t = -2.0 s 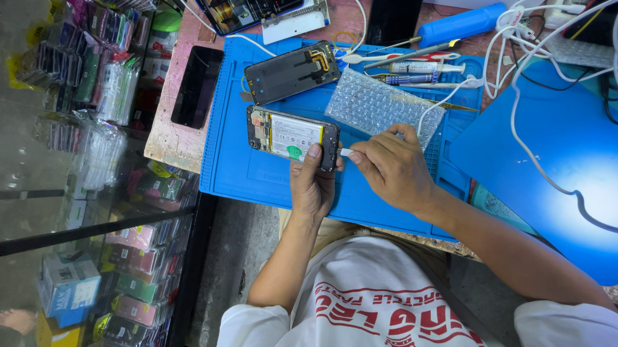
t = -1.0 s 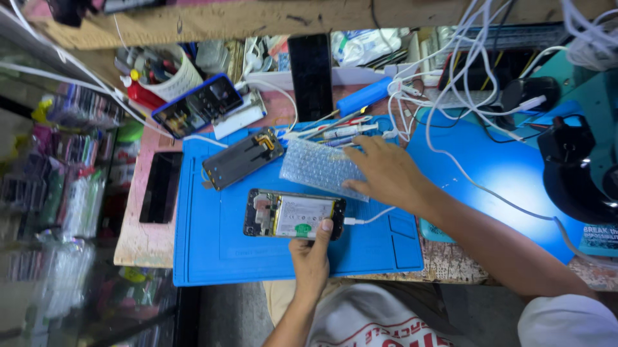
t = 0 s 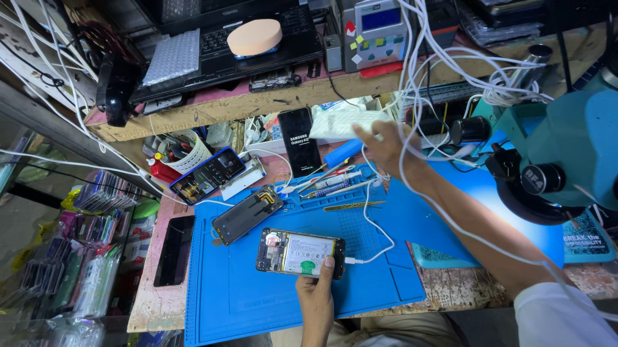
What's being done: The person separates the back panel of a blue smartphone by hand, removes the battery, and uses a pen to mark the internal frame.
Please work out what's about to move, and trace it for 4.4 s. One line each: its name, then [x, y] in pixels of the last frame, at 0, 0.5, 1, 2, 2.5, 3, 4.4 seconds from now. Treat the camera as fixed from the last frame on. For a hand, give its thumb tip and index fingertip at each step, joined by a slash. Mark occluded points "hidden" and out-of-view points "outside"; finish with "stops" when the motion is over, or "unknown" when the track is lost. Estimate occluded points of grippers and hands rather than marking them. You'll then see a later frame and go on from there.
opened smartphone: [300, 254] [302, 254] [295, 245] [307, 191] stops
silver phone battery with yellow edges: [308, 254] [308, 252] [299, 243] hidden hidden hidden hidden
white charging cable: [390, 243] [390, 243] [390, 243] [376, 242] stops
bubble wrap pouch: [346, 123] [340, 150] stops
left hand: [329, 259]/[336, 260] [323, 259]/[335, 255] [313, 261]/[312, 241] [252, 191]/[306, 164] [252, 192]/[306, 166] stops
right hand: [371, 145]/[360, 124] [340, 184]/[336, 170] [332, 251]/[317, 237] [331, 209]/[331, 207] [331, 220]/[331, 205] [332, 225]/[331, 199] [334, 226]/[333, 203]

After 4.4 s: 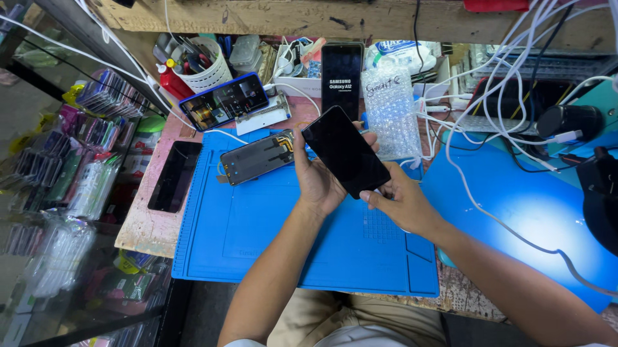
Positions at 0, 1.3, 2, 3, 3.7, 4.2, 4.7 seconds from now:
opened smartphone: [345, 152] [345, 152] [348, 167] [375, 161] [433, 141] [456, 133] [462, 134]
white charging cable: [406, 230] hidden hidden hidden [428, 216] stops
left hand: [289, 132]/[357, 122] [292, 133]/[357, 124] [302, 135]/[354, 119] [309, 133]/[358, 129] [394, 207]/[356, 131] [404, 236]/[352, 156] [424, 259]/[369, 174]
right hand: [364, 195]/[369, 168] [366, 189]/[370, 173] [355, 206]/[381, 153] [389, 191]/[394, 151] [458, 164]/[415, 137] [482, 160]/[431, 133] [485, 164]/[437, 132]

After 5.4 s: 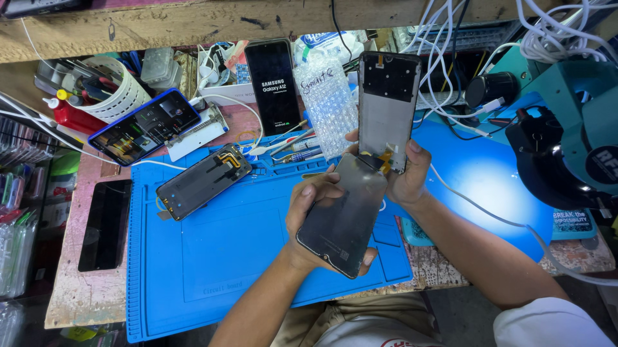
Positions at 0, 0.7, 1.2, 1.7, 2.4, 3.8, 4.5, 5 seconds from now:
opened smartphone: [385, 118] [348, 128] [324, 157] [306, 157] [286, 163] [238, 151] [278, 254] [290, 256]
silver phone battery with yellow edges: hidden hidden hidden hidden hidden hidden [281, 262] [292, 269]
left hand: [379, 257]/[310, 190] [278, 164]/[241, 131] [275, 140]/[311, 150] [292, 150]/[279, 130] [249, 149]/[238, 131] [211, 143]/[200, 125] [239, 239]/[291, 220] [257, 246]/[299, 227]
right hand: [416, 139]/[362, 126] [383, 145]/[342, 143] [353, 156]/[322, 163] [337, 189]/[319, 159] [326, 191]/[323, 168] [333, 183]/[338, 141] [308, 232]/[304, 217] [306, 244]/[305, 234]

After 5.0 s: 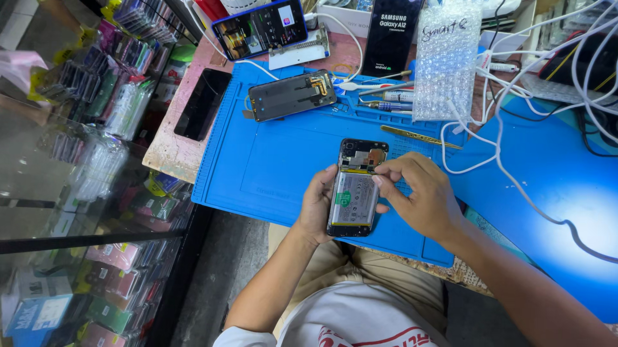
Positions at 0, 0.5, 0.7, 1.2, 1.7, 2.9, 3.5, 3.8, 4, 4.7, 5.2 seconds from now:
opened smartphone: [356, 187] [362, 191] [362, 192] [367, 176] [368, 150] [332, 166] [334, 165] [337, 163] [336, 166] [350, 211] [338, 216]
silver phone battery with yellow edges: [353, 199] [359, 202] [358, 202] hidden hidden [344, 172] [347, 169] [349, 168] [348, 170] [354, 207] [343, 210]
left hand: [332, 164]/[376, 166] [341, 170]/[381, 177] [342, 170]/[383, 174] [351, 171]/[381, 152] [370, 188]/[338, 145] [331, 186]/[306, 145] [348, 183]/[318, 142] [349, 187]/[330, 139] [355, 186]/[332, 140] [358, 218]/[337, 160] [338, 216]/[330, 167]
right hand: [378, 181]/[382, 171] [378, 180]/[383, 174] [379, 180]/[384, 173] [374, 209]/[374, 176] [390, 196]/[384, 167] [362, 198]/[368, 191] [364, 194]/[363, 189] [361, 193]/[359, 186] [361, 196]/[360, 184] [359, 246]/[355, 234] [354, 239]/[351, 243]

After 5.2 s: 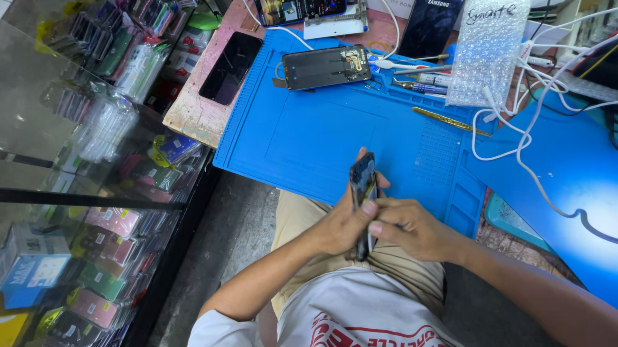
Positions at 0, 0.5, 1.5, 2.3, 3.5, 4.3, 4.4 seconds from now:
opened smartphone: [363, 202] [352, 201] [345, 178] [378, 181] [380, 177] stops
silver phone battery with yellow edges: [370, 196] [392, 202] [391, 109] stops
bubble wrap pouch: [487, 52] [487, 52] [487, 52] [543, 29] [493, 56] stops
silver pen-like craft knife: hidden hidden hidden hidden [498, 106] [426, 170] [422, 169]
left hand: [368, 200]/[359, 151] [343, 181]/[348, 148] [351, 152]/[375, 151] [388, 189]/[417, 174] [324, 248]/[314, 240] [372, 175]/[378, 150] [372, 173]/[379, 152]
right hand: [378, 227]/[372, 232] [402, 195]/[397, 178] [473, 126]/[480, 102] [498, 89]/[508, 83] [492, 121]/[501, 111] [401, 168]/[398, 150] [399, 165]/[397, 149]

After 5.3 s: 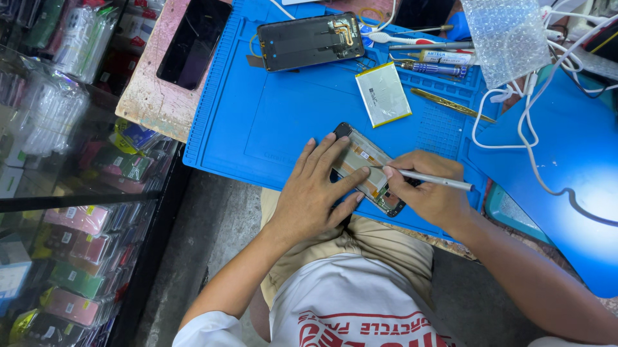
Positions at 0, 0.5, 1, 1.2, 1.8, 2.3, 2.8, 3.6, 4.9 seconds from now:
silver pen-like craft knife: [425, 177] [409, 159] [405, 153] [402, 153] [397, 153] [397, 155] [404, 162] [402, 160] [415, 165]
left hand: [359, 197]/[366, 172] [361, 198]/[357, 162] stops
right hand: [387, 171]/[390, 164] [374, 161]/[379, 153] [369, 157]/[372, 150] [367, 157]/[370, 151] [362, 155]/[367, 150] [364, 158]/[368, 153] [370, 161]/[373, 155] [369, 160]/[373, 155] [380, 166]/[383, 163]

